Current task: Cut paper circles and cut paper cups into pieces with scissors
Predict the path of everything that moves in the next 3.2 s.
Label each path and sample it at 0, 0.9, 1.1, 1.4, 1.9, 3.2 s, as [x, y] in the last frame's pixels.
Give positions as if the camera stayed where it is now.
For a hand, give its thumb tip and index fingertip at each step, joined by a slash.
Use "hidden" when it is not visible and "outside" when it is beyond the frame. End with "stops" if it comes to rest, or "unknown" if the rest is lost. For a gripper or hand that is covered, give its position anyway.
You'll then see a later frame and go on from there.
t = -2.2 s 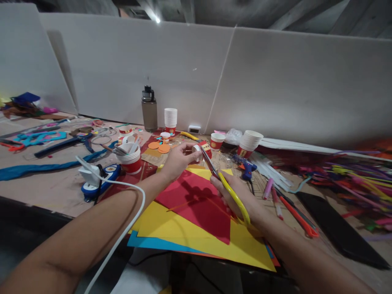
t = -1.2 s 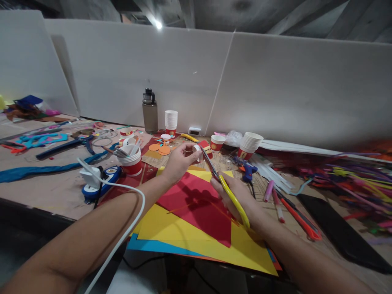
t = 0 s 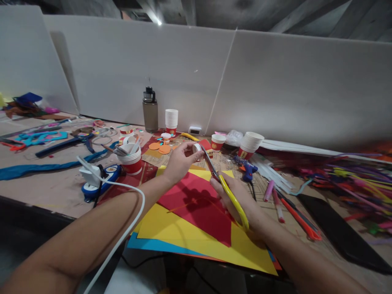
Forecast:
yellow-handled scissors: [222, 180] [222, 179] [222, 179] [222, 178] [221, 179] [215, 186]
white paper cup base: [197, 150] [198, 149] [197, 150] [199, 151] [196, 156] [193, 166]
red paper cup wall ring: [206, 146] [207, 147] [207, 146] [208, 148] [246, 181] hidden
left hand: [203, 152]/[200, 145] [204, 151]/[201, 145] [204, 151]/[201, 144] [206, 154]/[202, 146] [203, 158]/[200, 156] [194, 161]/[194, 160]
right hand: [210, 179]/[217, 189] [212, 177]/[217, 188] [212, 177]/[217, 188] [212, 177]/[219, 188] [211, 180]/[217, 189] [235, 172]/[230, 168]

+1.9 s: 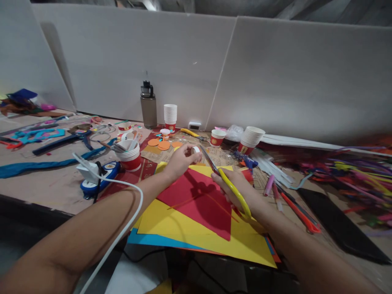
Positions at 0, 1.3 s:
yellow-handled scissors: [221, 174] [215, 181]
white paper cup base: [195, 152] [192, 162]
left hand: [202, 154]/[199, 152] [194, 157]/[194, 156]
right hand: [211, 175]/[217, 184] [235, 167]/[230, 163]

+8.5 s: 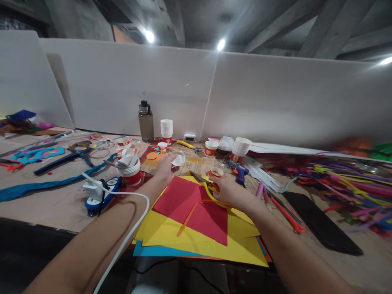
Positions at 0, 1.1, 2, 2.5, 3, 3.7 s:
yellow-handled scissors: [208, 185] [223, 159] [231, 160] [227, 161] [215, 168] [207, 192]
white paper cup base: [178, 160] [184, 170] [201, 193] [179, 167] [168, 157] [183, 160]
thin orange paper strip: [196, 204] [196, 204] [213, 188] [182, 163] [177, 160] [194, 158]
left hand: [177, 154]/[176, 155] [188, 172]/[186, 171] [199, 198]/[202, 202] [179, 174]/[180, 171] [177, 160]/[174, 156] [189, 160]/[185, 156]
right hand: [215, 193]/[209, 183] [217, 169]/[221, 152] [220, 162]/[226, 153] [217, 164]/[222, 155] [207, 173]/[210, 167] [201, 179]/[207, 153]

